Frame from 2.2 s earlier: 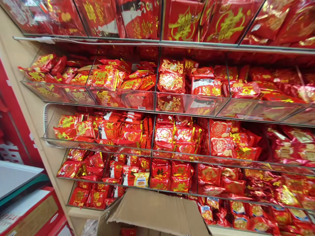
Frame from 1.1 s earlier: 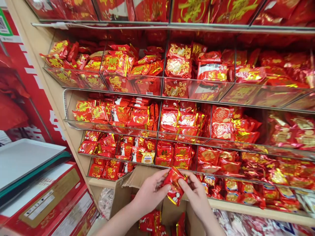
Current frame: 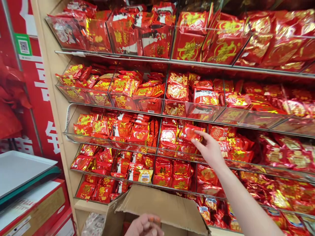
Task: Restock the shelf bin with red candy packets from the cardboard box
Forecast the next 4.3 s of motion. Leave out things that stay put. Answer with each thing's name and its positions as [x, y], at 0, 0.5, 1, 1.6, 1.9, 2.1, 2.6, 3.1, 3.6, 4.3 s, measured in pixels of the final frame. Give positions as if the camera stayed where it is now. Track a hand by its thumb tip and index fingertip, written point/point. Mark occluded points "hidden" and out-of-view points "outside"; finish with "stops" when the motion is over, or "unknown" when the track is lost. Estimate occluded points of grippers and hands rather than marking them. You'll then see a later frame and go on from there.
red and gold candy packet: [192, 134] [186, 127] [183, 126] [183, 126] [184, 123] [183, 124] [188, 124] [185, 124] [187, 126] [190, 131]
right hand: [193, 139]/[194, 133] [186, 129]/[187, 122] [187, 128]/[185, 124] [186, 129]/[186, 122] [184, 126]/[187, 120] [185, 126]/[188, 121] [190, 130]/[188, 123] [188, 135]/[185, 130] [193, 136]/[189, 131] [193, 143]/[189, 140]

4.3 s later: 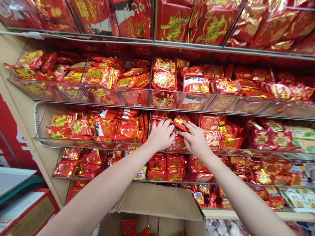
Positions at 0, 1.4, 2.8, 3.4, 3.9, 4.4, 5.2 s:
right hand: [184, 136]/[180, 133] [186, 121]/[190, 120] [183, 124]/[189, 126] [183, 120]/[184, 117] [180, 118]/[182, 117] unknown

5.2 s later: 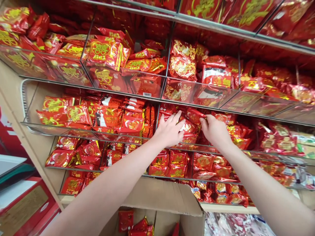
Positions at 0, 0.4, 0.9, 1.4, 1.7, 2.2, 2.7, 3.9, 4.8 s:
red and gold candy packet: [195, 117] [189, 120] [194, 115] [195, 115] [193, 113] [192, 113] hidden hidden hidden
left hand: [184, 131]/[186, 120] [183, 130]/[185, 121] [184, 130]/[185, 123] [183, 131]/[184, 124] [183, 131]/[184, 124] [183, 131]/[184, 124] [189, 126]/[185, 120] [190, 125]/[185, 113] [189, 125]/[182, 114]
right hand: [200, 120]/[201, 121] [196, 127]/[194, 122] [200, 116]/[202, 116] [198, 115]/[203, 117] [193, 116]/[201, 117] [195, 117]/[204, 115] [192, 114]/[199, 114] [195, 113]/[199, 114] unknown

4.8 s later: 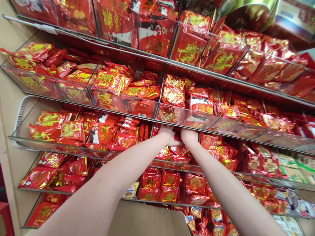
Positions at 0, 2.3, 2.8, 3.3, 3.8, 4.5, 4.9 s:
red and gold candy packet: hidden hidden hidden [209, 148] [206, 149] [186, 133] [180, 134]
left hand: [182, 145]/[176, 134] [176, 156]/[177, 150] [178, 159]/[175, 150] [177, 154]/[174, 153] [177, 155]/[179, 143] [181, 159]/[182, 148] [183, 158]/[178, 139]

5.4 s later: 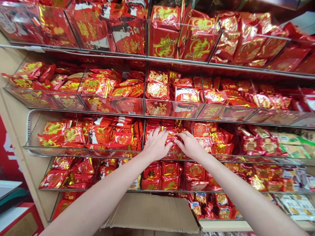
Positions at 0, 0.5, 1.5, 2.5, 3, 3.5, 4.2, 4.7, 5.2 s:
red and gold candy packet: hidden hidden hidden hidden hidden outside [163, 218] [167, 218] [155, 128]
left hand: [172, 143]/[170, 132] [174, 145]/[169, 132] [175, 148]/[171, 130] [173, 152]/[176, 138] unknown

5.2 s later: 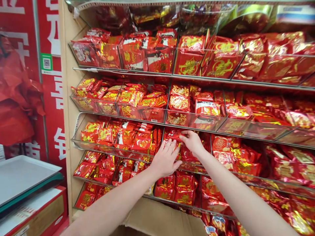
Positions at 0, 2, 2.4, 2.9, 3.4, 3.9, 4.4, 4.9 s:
red and gold candy packet: hidden outside [197, 212] [186, 212] [189, 140] [171, 131] stops
left hand: [183, 162]/[181, 148] [182, 164]/[187, 154] [198, 214]/[194, 198] [183, 205]/[184, 195] [180, 154]/[182, 146] [182, 152]/[178, 140] [182, 152]/[179, 142] [181, 153]/[179, 145]
right hand: [180, 135]/[180, 133] outside [207, 216]/[203, 214] outside/[196, 214] [192, 150]/[193, 141] [174, 130]/[171, 127] [175, 133]/[173, 127] [175, 133]/[173, 128]

